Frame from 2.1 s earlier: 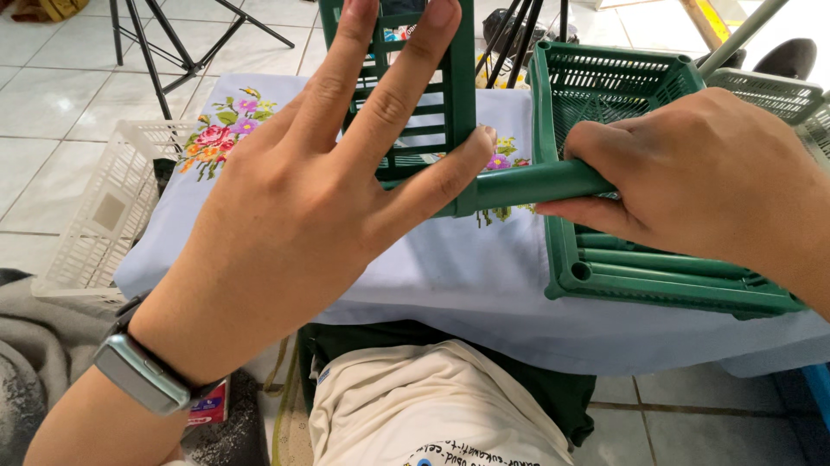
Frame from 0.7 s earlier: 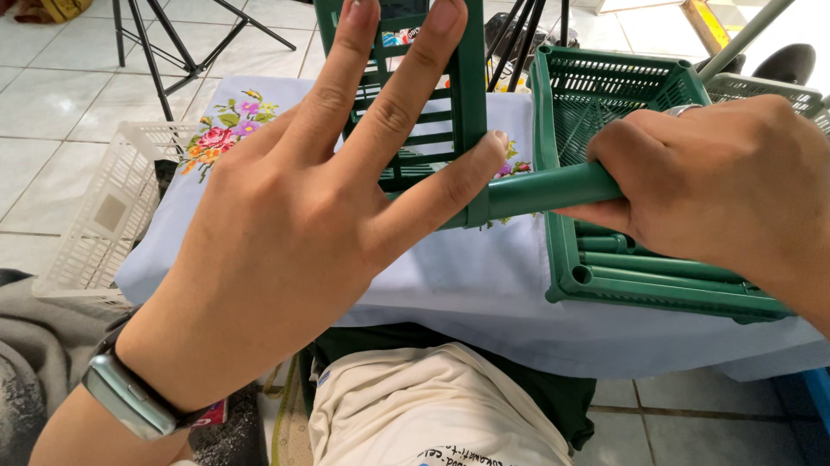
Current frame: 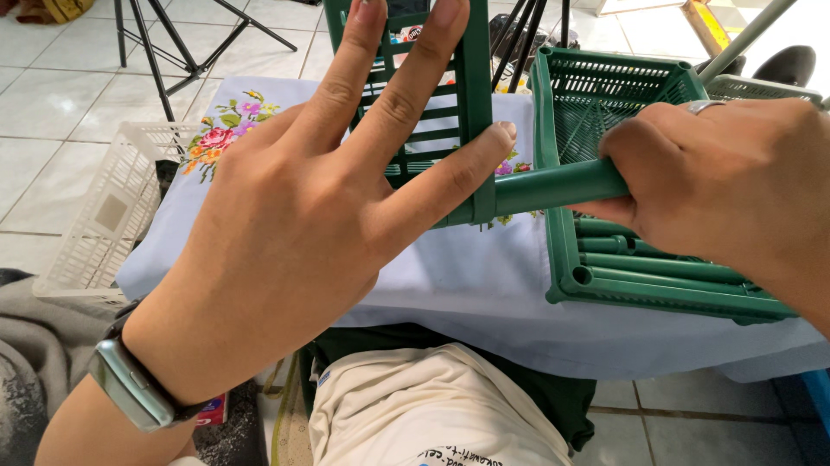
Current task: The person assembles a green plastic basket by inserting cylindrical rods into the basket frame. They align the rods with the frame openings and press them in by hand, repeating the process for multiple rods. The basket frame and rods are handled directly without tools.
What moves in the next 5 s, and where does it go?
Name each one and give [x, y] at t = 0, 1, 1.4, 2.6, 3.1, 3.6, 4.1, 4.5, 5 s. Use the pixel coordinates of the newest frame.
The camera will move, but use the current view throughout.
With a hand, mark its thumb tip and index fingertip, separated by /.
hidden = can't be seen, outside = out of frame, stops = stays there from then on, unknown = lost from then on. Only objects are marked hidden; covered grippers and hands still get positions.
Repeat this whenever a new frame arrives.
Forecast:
green slotted plastic basket tray: [412, 71] [396, 71] [401, 74] [392, 63] [395, 67] [410, 71] [418, 71] [385, 59] [392, 65]
green cylindrical plastic rod: [655, 172] [631, 167] [629, 177] [608, 164] [600, 173] [596, 200] [603, 200] [595, 144] [591, 158]
left hand: [378, 154]/[492, 138] [379, 149]/[472, 129] [376, 153]/[481, 135] [388, 150]/[461, 126] [395, 161]/[460, 135] [401, 189]/[474, 169] [399, 182]/[478, 164] [386, 145]/[452, 117] [383, 153]/[459, 125]
right hand: [578, 205]/[649, 165] [550, 170]/[635, 169] [569, 198]/[612, 173] [518, 174]/[577, 163] [529, 200]/[567, 165] [523, 244]/[554, 232] [534, 246]/[565, 237] [529, 176]/[549, 138] [523, 185]/[562, 160]

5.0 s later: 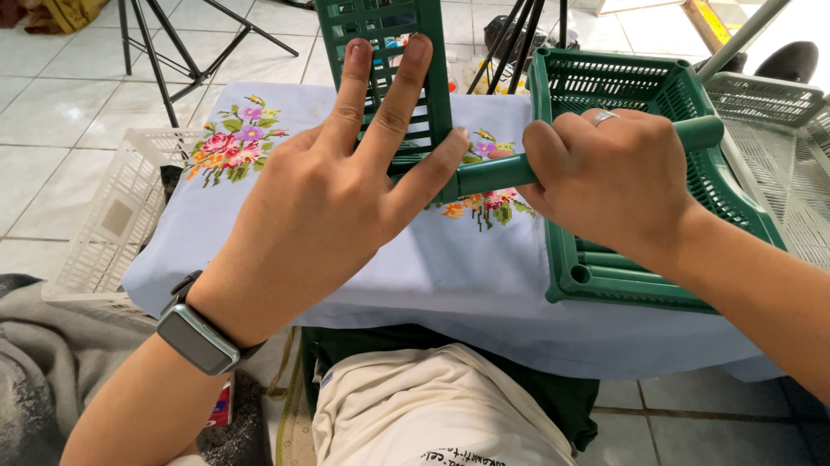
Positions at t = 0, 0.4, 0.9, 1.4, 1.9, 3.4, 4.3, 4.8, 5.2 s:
green slotted plastic basket tray: [385, 67] [386, 69] [400, 72] [406, 73] [371, 71] [386, 72] [378, 71] [394, 77] [398, 79]
green cylindrical plastic rod: [587, 155] [579, 171] [578, 197] [582, 201] [570, 181] [579, 188] [578, 182] [575, 200] [574, 208]
left hand: [379, 154]/[453, 125] [376, 160]/[448, 137] [370, 178]/[463, 161] [379, 188]/[465, 173] [364, 178]/[450, 154] [365, 177]/[458, 157] [381, 177]/[453, 155] [375, 187]/[458, 171] [382, 196]/[462, 181]
right hand: [521, 183]/[558, 158] [524, 200]/[549, 170] [510, 227]/[543, 225] [510, 240]/[546, 238] [513, 197]/[540, 177] [514, 218]/[537, 199] [515, 205]/[527, 165] [506, 227]/[531, 209] [509, 233]/[527, 231]

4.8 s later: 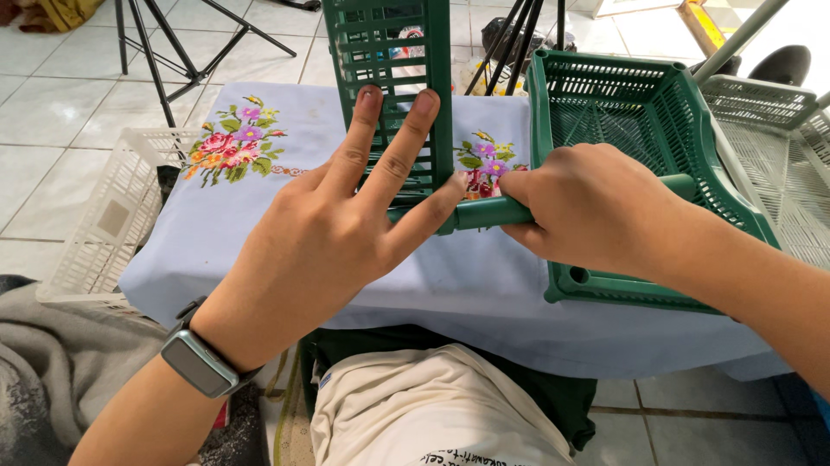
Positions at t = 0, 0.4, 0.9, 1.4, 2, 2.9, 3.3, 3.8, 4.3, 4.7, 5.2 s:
green slotted plastic basket tray: [390, 78] [395, 80] [393, 81] [387, 80] [378, 76] [406, 88] [397, 84] [389, 82] [410, 93] [409, 99] [418, 106]
green cylindrical plastic rod: [573, 201] [572, 209] [572, 211] [569, 212] [572, 198] [571, 224] [567, 219] [572, 210] [564, 234] [563, 240] [555, 253]
left hand: [372, 188]/[456, 172] [379, 197]/[459, 182] [377, 202]/[459, 184] [375, 199]/[456, 179] [368, 191]/[448, 170] [392, 217]/[463, 195] [380, 205]/[452, 189] [373, 200]/[451, 182] [398, 225]/[453, 208] [396, 233]/[454, 217] [407, 258]/[448, 238]
right hand: [504, 228]/[529, 210] [507, 234]/[525, 232] [509, 241]/[538, 246] [506, 247]/[535, 245] [503, 221]/[530, 189] [493, 269]/[555, 260] [495, 265]/[518, 231] [490, 231]/[523, 211] [480, 266]/[518, 256] [484, 281]/[523, 268] [494, 300]/[544, 287]

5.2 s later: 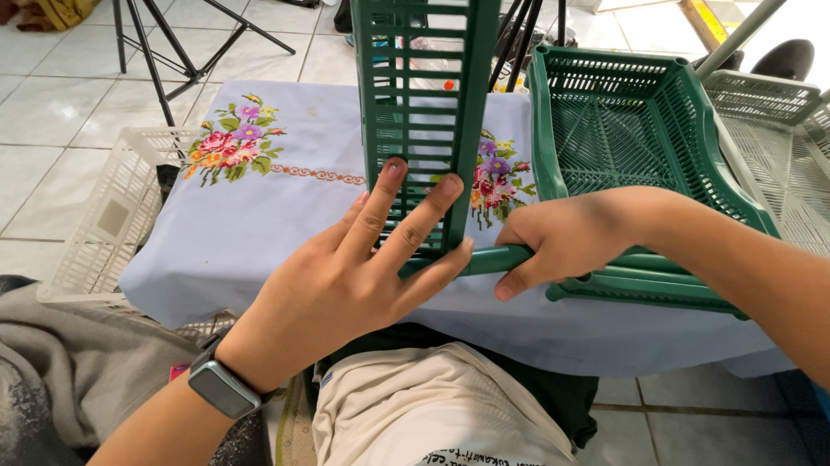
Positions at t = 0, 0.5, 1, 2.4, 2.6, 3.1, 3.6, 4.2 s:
green slotted plastic basket tray: [421, 104] [409, 115] [330, 132] [284, 177] [284, 174] [289, 166] stops
green cylindrical plastic rod: [558, 252] [554, 242] [536, 285] [498, 226] [472, 234] [481, 227] [479, 235] [479, 234]
left hand: [410, 256]/[451, 237] [393, 275]/[430, 252] [368, 273]/[413, 265] [343, 290]/[282, 276] [342, 305]/[279, 289] [485, 320]/[450, 255] [493, 327]/[463, 229] [490, 321]/[466, 230]
right hand: [496, 299]/[546, 286] [499, 288]/[528, 275] [491, 328]/[510, 303] [492, 246]/[490, 189] [475, 238]/[474, 191] [485, 223]/[479, 196] [485, 220]/[476, 205] [483, 220]/[474, 206]

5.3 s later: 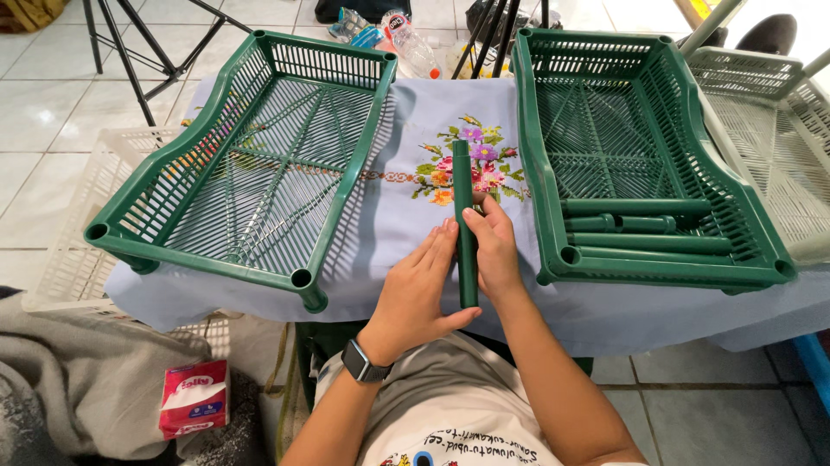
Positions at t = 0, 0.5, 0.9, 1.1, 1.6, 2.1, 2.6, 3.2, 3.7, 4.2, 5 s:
green cylindrical plastic rod: [464, 225] [467, 221] [534, 211] [574, 195] [596, 179] [654, 165] [645, 173] [636, 181] [627, 186] [621, 188] [620, 189]
left hand: [476, 310]/[451, 222] [466, 310]/[454, 224] [453, 286]/[473, 230] [461, 271]/[482, 221] [490, 218]/[502, 179] [563, 185]/[581, 149] [572, 185]/[585, 159] [567, 191]/[570, 174] [562, 195]/[553, 186] [560, 195]/[551, 189] [547, 186]/[548, 192]
right hand: [468, 210]/[461, 198] [469, 217]/[465, 198] [523, 221]/[571, 168] [558, 200]/[676, 138] [676, 182]/[726, 137] [715, 185]/[759, 144] [685, 195]/[720, 161] [672, 198]/[710, 167] [658, 203]/[687, 168] [649, 212]/[677, 170] [645, 214]/[671, 174]

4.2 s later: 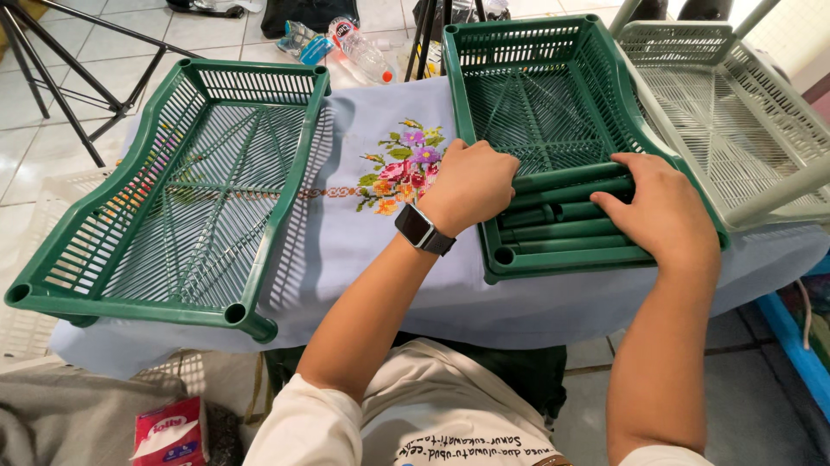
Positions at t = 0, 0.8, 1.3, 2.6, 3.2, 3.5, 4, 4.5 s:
left hand: [508, 191]/[499, 186] [495, 183]/[497, 189] [499, 181]/[511, 173] [501, 180]/[521, 144] stops

